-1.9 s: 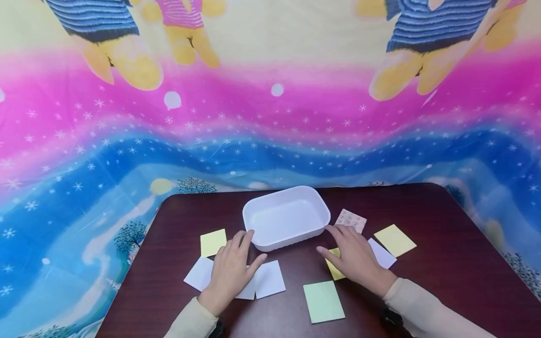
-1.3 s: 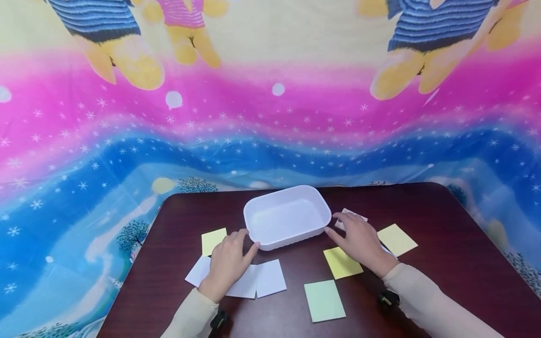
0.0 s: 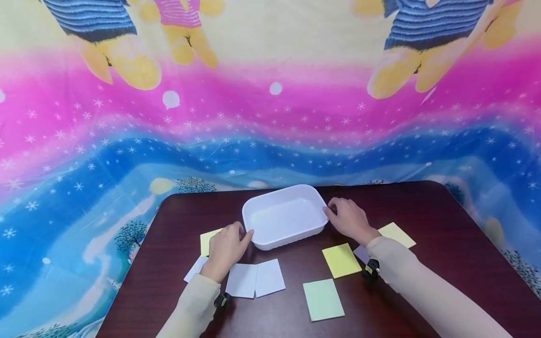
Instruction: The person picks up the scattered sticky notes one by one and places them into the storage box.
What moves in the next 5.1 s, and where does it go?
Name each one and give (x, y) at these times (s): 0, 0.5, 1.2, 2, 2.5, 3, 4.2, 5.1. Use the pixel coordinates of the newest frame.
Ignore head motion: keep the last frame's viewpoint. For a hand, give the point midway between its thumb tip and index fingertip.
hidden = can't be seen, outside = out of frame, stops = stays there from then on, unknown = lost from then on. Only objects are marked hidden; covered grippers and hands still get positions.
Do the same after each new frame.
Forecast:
right hand: (329, 210) (330, 212) (333, 215) (336, 220) (337, 224) (338, 226) (337, 225) (336, 234)

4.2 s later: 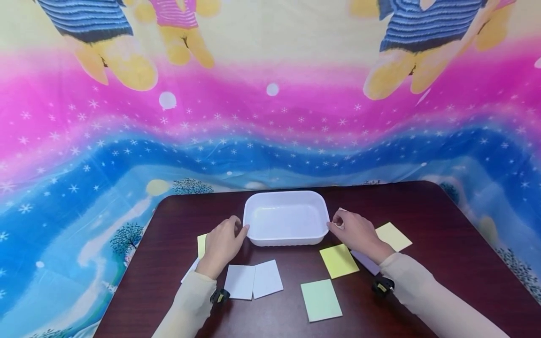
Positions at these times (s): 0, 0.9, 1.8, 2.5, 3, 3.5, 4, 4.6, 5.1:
left hand: (247, 227) (256, 234) (263, 247) (261, 251) (249, 251) (235, 249) (229, 245) (221, 241) (216, 241)
right hand: (334, 226) (333, 235) (327, 251) (319, 258) (313, 257) (307, 258) (294, 259) (290, 264) (287, 265)

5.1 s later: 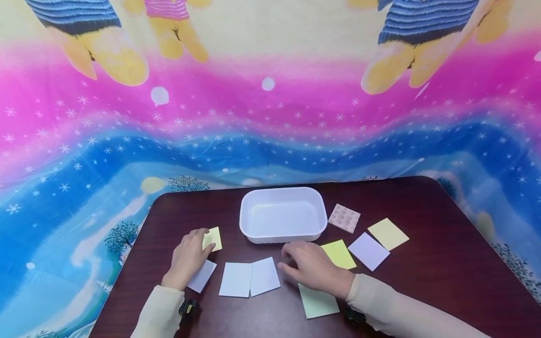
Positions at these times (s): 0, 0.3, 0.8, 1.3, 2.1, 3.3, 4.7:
light yellow sticky note pad: (211, 239) (211, 239) (211, 239) (211, 239) (208, 239) (208, 236) (214, 227)
left hand: (213, 239) (212, 239) (211, 239) (211, 240) (209, 237) (209, 231) (213, 223)
right hand: (284, 263) (283, 264) (283, 265) (280, 265) (280, 266) (276, 267) (271, 270)

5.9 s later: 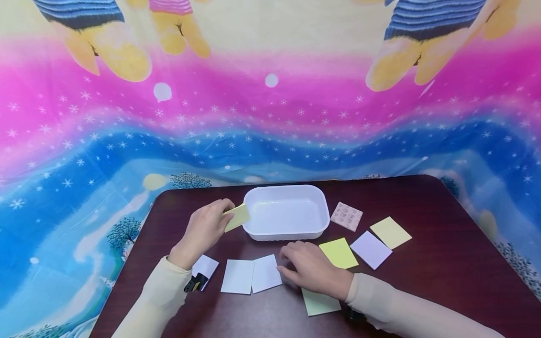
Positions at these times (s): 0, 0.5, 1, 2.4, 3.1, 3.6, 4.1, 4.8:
light yellow sticky note pad: (235, 218) (243, 217) (248, 216) (258, 211) (263, 213) (266, 216) stops
left hand: (236, 214) (244, 213) (249, 213) (260, 206) (263, 206) (265, 210) stops
right hand: (282, 266) (286, 263) (289, 256) (292, 226) stops

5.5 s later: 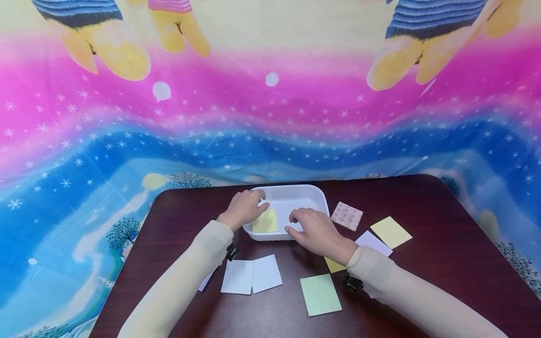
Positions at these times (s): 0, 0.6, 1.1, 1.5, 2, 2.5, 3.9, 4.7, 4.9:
left hand: (270, 202) (271, 203) (269, 209) (269, 213) (272, 219) (274, 227) (292, 244) (304, 251) (305, 253)
right hand: (291, 226) (291, 229) (296, 233) (298, 237) (297, 240) (301, 245) (314, 248) (324, 245) (329, 244)

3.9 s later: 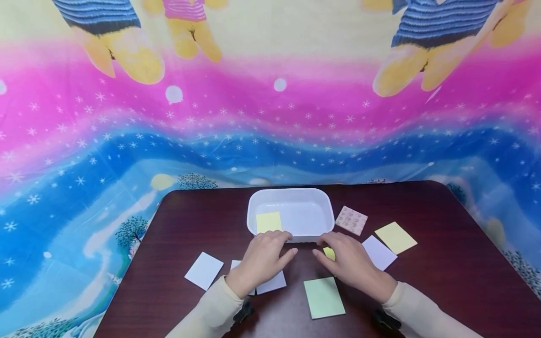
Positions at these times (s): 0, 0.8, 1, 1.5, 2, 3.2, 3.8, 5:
left hand: (297, 245) (308, 252) (310, 254) (315, 258) (320, 260) (333, 267) (341, 274) (344, 280)
right hand: (319, 250) (328, 247) (333, 247) (346, 245) (360, 246) (391, 232) (400, 233) (398, 236)

